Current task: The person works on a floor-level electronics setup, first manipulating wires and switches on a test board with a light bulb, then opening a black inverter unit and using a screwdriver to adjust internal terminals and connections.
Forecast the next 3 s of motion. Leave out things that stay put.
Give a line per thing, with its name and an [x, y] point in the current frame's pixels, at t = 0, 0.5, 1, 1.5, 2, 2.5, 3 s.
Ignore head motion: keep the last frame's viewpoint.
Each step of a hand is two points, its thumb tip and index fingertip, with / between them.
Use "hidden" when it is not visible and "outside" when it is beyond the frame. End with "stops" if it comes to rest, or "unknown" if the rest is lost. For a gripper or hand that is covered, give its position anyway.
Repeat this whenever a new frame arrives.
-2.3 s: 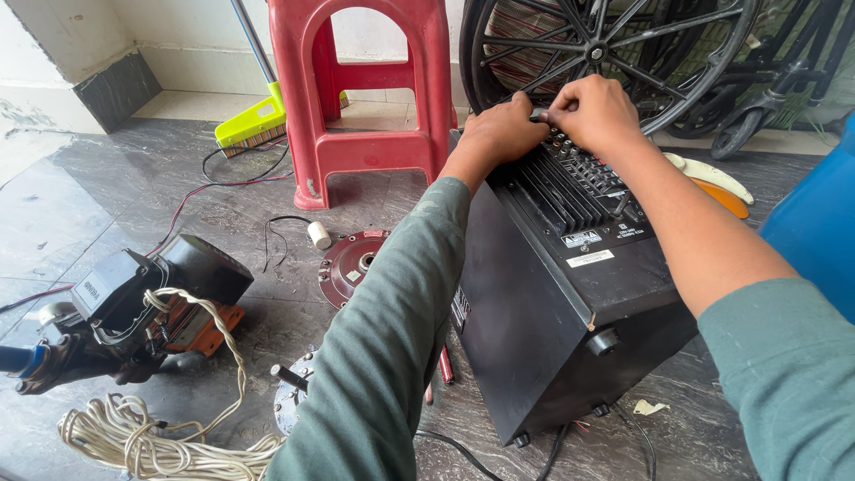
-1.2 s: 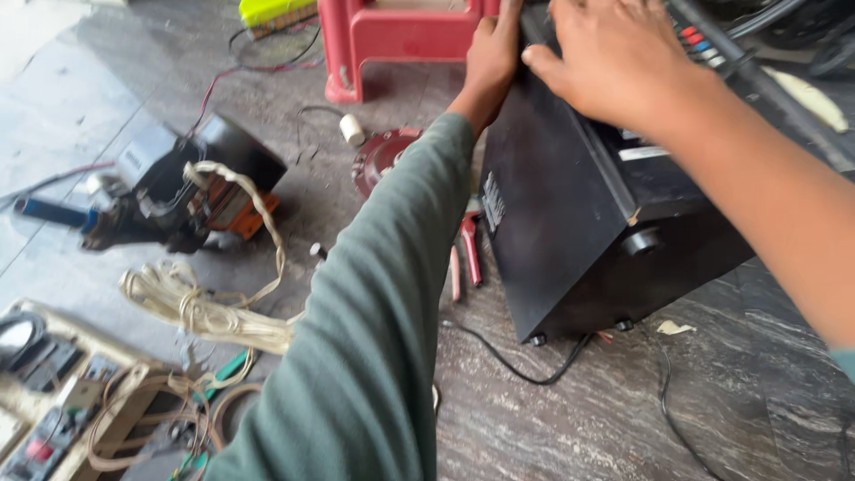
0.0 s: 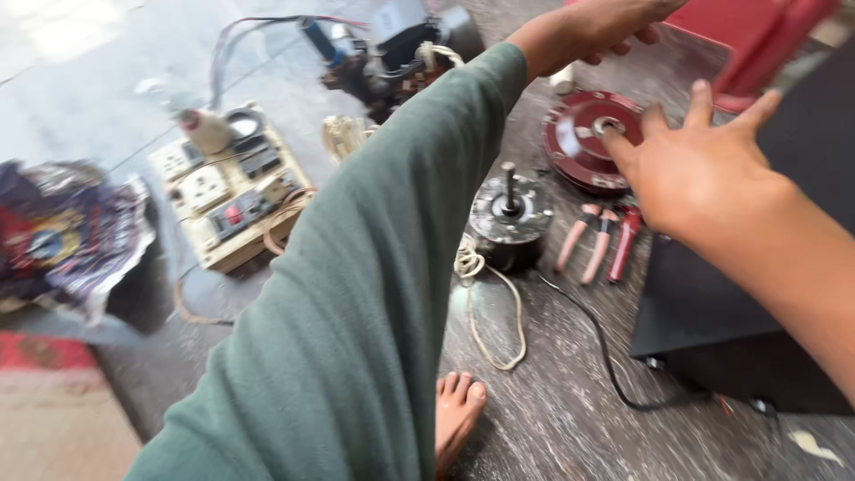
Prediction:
left hand: [680, 3]/[664, 24] [470, 72]/[476, 61] [454, 356]/[453, 315] [458, 405]/[463, 386] [568, 337]/[567, 305] [686, 418]/[760, 456] [716, 479]/outside
right hand: [655, 178]/[619, 129] [532, 163]/[523, 131] [526, 156]/[515, 101] [577, 186]/[568, 108] outside outside outside

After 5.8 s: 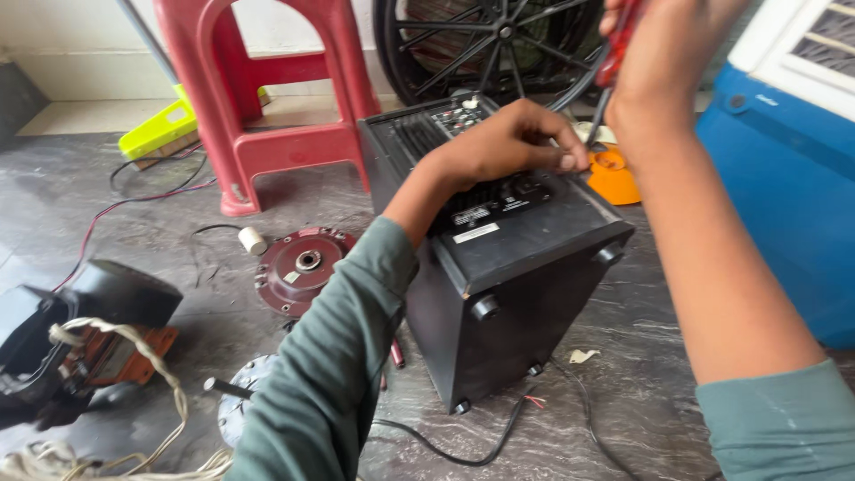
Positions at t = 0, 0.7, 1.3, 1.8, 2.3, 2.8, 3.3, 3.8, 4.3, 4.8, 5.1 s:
red-handled screwdriver: [609, 69] [601, 78] [601, 70] [591, 66] [598, 65] [604, 69] [599, 75] [613, 65] [582, 65] [607, 76] [598, 75]
left hand: [570, 153]/[578, 151] [580, 138]/[587, 153] [570, 142]/[579, 151] [581, 139]/[573, 151] [583, 132]/[578, 149] [583, 135]/[585, 145] [581, 137]/[587, 147] [578, 128]/[590, 140] [568, 132]/[573, 134] [588, 128]/[588, 145] [563, 124]/[547, 123]

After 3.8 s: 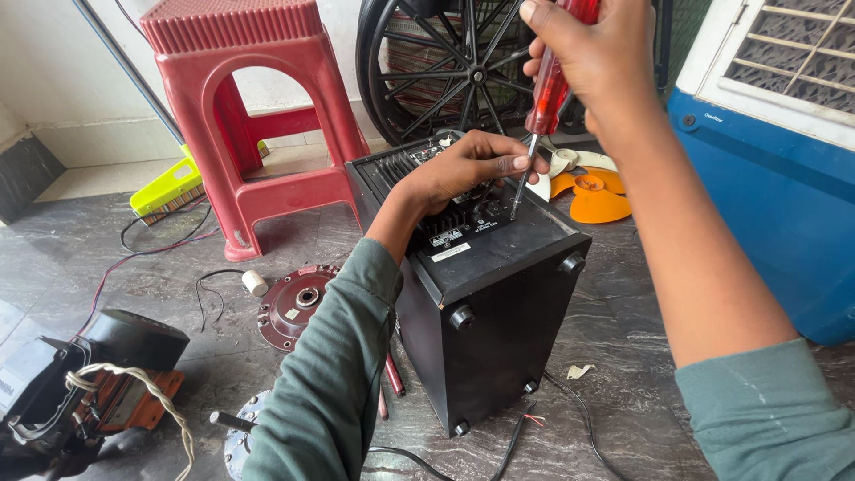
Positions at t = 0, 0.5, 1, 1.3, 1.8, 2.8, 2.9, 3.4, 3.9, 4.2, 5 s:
red-handled screwdriver: [544, 110] [520, 111] [541, 118] [533, 119] [542, 119] [538, 117] [544, 116] [549, 118] [562, 116] [551, 116] [563, 116]
black box-shaped inverter/speaker unit: [468, 274] [468, 274] [468, 274] [468, 274] [485, 273] [480, 277] stops
left hand: [527, 162]/[540, 170] [521, 165]/[527, 167] [535, 162]/[541, 175] [520, 158]/[510, 158] [523, 180]/[505, 155] [504, 174]/[491, 161] [505, 175]/[491, 162] [502, 175]/[486, 157] [507, 176]/[484, 155] [507, 177]/[485, 158] [510, 169]/[492, 160]
right hand: outside/[542, 3] outside [535, 13]/[530, 25] [540, 5]/[532, 39] [543, 17]/[528, 55] [560, 9]/[532, 55] [567, 4]/[539, 49] [563, 20]/[551, 60] [599, 4]/[566, 51] [578, 10]/[548, 46] [598, 8]/[583, 42]

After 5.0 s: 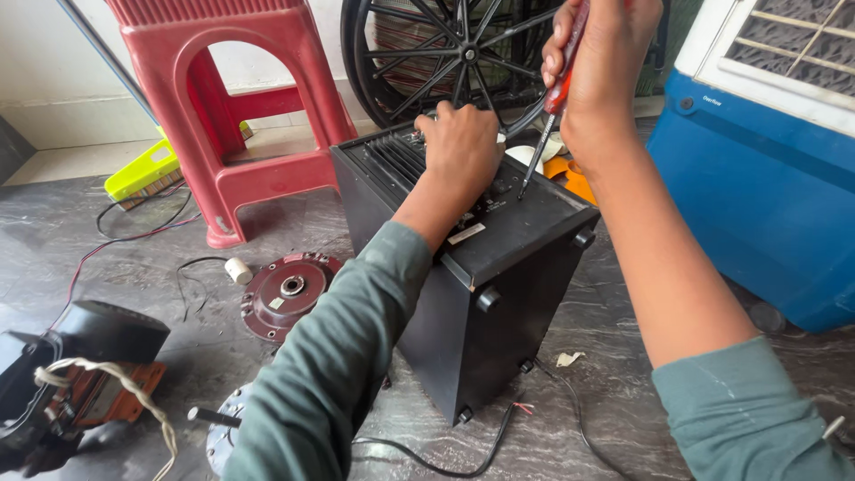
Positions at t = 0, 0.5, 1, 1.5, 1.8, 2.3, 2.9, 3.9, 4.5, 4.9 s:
red-handled screwdriver: [558, 92] [525, 93] [510, 96] [473, 109] [488, 96] [482, 106] [470, 104] [468, 105] [448, 93] [465, 93]
left hand: [501, 151]/[483, 141] [503, 175]/[494, 142] [456, 140]/[443, 148] [451, 184]/[464, 184] [451, 188]/[465, 184] [454, 192]/[461, 192] [452, 184]/[460, 189] [461, 174]/[463, 183] [445, 158]/[468, 175] [462, 160]/[468, 163]
right hand: outside/[581, 10] outside outside/[529, 23] outside/[490, 6] outside/[503, 10] outside/[489, 35] outside/[474, 25] outside outside [441, 24]/outside

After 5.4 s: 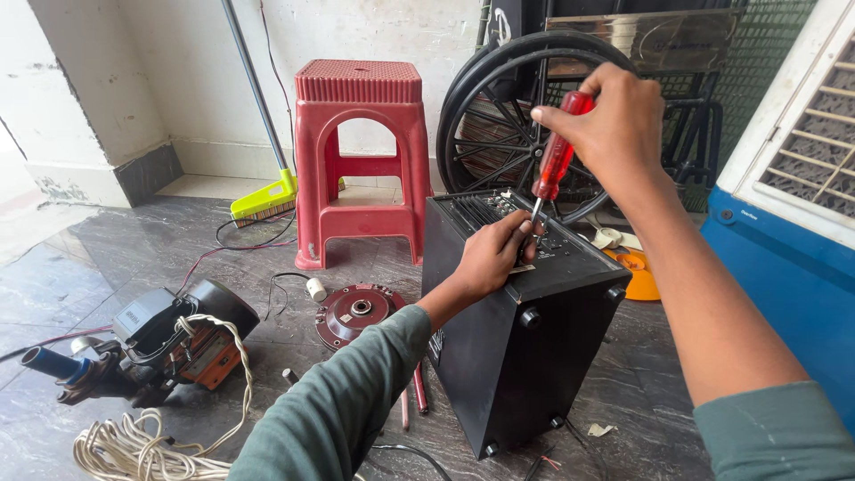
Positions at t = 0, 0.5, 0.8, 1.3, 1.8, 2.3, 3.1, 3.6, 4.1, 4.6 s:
red-handled screwdriver: [548, 180] [545, 185] [545, 189] [537, 186] [531, 189] [525, 186] [556, 197] [558, 178] [530, 167] [502, 135]
black box-shaped inverter/speaker unit: [518, 303] [518, 303] [518, 303] [518, 303] [518, 303] [518, 303] [518, 303] [518, 303] [514, 322] [512, 316]
left hand: [528, 222]/[536, 233] [529, 226]/[535, 243] [512, 218]/[519, 201] [499, 228]/[510, 232] [496, 225]/[506, 233] [499, 228]/[507, 234] [512, 230]/[518, 236] [497, 203]/[461, 185] [481, 212]/[459, 205] [478, 206]/[485, 180]
right hand: [539, 114]/[574, 104] [548, 99]/[552, 99] [562, 88]/[558, 104] [567, 77]/[552, 108] [549, 84]/[544, 114] [539, 88]/[529, 111] [601, 87]/[586, 116] [612, 84]/[596, 106] [557, 96]/[572, 96] [499, 72]/[516, 60]

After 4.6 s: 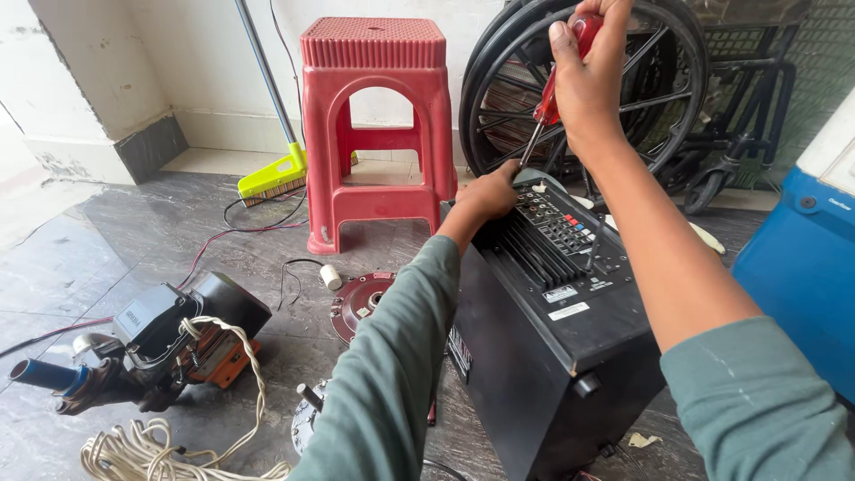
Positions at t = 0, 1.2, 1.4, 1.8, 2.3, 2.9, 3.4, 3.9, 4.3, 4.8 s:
red-handled screwdriver: [549, 107] [562, 120] [556, 116] [545, 113] [543, 114] [555, 116] [556, 115] [551, 117] [547, 115] [558, 116]
left hand: [513, 191]/[521, 159] [520, 197]/[534, 182] [520, 197]/[532, 182] [514, 197]/[523, 182] [549, 159]/[548, 150] [551, 161]/[533, 161] [540, 175]/[536, 165] [537, 180]/[530, 168] [537, 180]/[530, 167] [544, 176]/[537, 162]
right hand: [555, 27]/[579, 10] [566, 41]/[581, 39] [553, 47]/[567, 27] [533, 56]/[570, 27] [511, 64]/[562, 39] [535, 63]/[570, 55] [540, 56]/[595, 31] [540, 66]/[582, 28] [543, 68]/[558, 22] [548, 64]/[575, 38]

